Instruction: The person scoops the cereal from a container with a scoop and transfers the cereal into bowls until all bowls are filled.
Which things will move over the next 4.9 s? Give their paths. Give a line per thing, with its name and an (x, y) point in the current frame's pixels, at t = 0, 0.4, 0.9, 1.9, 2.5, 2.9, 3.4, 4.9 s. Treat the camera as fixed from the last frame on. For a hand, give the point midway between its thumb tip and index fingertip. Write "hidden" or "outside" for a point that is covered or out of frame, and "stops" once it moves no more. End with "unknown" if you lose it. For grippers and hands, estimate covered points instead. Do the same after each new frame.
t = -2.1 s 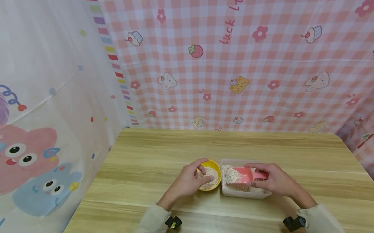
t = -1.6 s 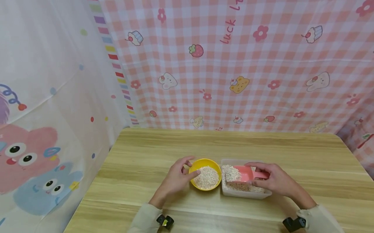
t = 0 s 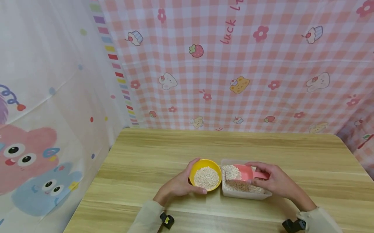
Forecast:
pink plastic scoop: (245, 173) (246, 172) (246, 173) (229, 171) (226, 171) (224, 173) (219, 174) (222, 170)
right hand: (244, 171) (244, 171) (244, 171) (226, 169) (222, 170) (219, 172) (212, 172) (219, 169)

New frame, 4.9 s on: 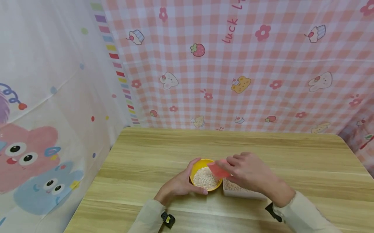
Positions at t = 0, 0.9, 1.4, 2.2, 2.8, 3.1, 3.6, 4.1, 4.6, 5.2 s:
pink plastic scoop: (223, 170) (248, 170) (254, 176) (254, 180) (252, 182) (249, 181) (245, 180) (243, 177) (242, 175) (240, 174)
left hand: (202, 170) (202, 170) (202, 170) (201, 160) (218, 168) (223, 172) stops
right hand: (220, 169) (241, 170) (249, 175) (248, 178) (245, 180) (243, 180) (242, 177) (242, 173) (239, 172) (236, 173)

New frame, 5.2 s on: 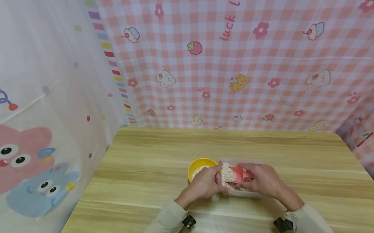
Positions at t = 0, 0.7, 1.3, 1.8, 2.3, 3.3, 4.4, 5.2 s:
pink plastic scoop: (238, 173) (240, 175) (243, 174) (244, 174) (244, 173) stops
left hand: (224, 172) (224, 172) (223, 172) (224, 172) (223, 171) (200, 161) (199, 170) (200, 170)
right hand: (234, 173) (238, 174) (240, 172) stops

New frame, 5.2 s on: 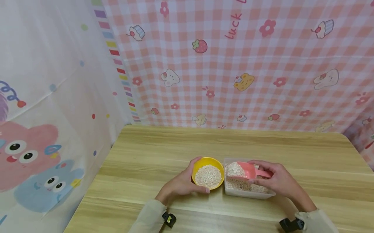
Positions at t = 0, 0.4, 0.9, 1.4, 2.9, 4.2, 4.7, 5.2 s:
pink plastic scoop: (249, 171) (249, 171) (249, 170) (251, 166) (225, 163) (222, 164) (220, 163) (220, 163)
right hand: (245, 170) (245, 169) (247, 168) (249, 164) (220, 162) (217, 162) (214, 161) (212, 161)

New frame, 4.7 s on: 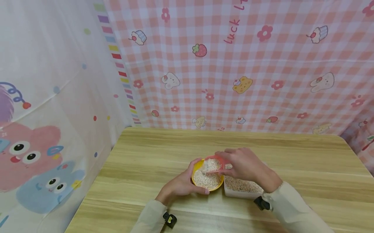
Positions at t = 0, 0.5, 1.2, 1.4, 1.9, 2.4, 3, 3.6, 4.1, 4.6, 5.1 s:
pink plastic scoop: (220, 164) (219, 164) (220, 162) (221, 162) (229, 162) (245, 164) (258, 170) (258, 174) (257, 174) (253, 173) (249, 174)
left hand: (203, 170) (203, 170) (203, 170) (203, 170) (203, 170) (203, 170) (204, 170) (202, 164) (218, 168) (226, 173) (227, 173)
right hand: (214, 162) (212, 162) (213, 161) (215, 161) (223, 162) (241, 164) (251, 169) (251, 173) (250, 172) (247, 171) (243, 172)

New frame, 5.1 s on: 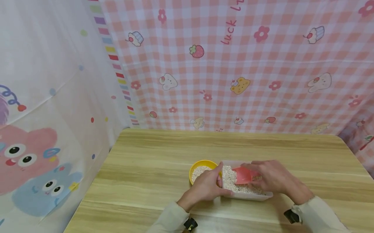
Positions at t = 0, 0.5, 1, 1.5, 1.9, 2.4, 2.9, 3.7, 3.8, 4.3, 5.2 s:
pink plastic scoop: (247, 175) (244, 180) (242, 181) (243, 179) (244, 178) (245, 177) (246, 175) stops
left hand: (225, 173) (225, 173) (225, 174) (225, 174) (225, 174) (225, 174) (225, 174) (225, 174) (223, 173) (206, 168) (200, 171)
right hand: (241, 173) (238, 179) (237, 179) (240, 177) (241, 177) (242, 175) (243, 173) stops

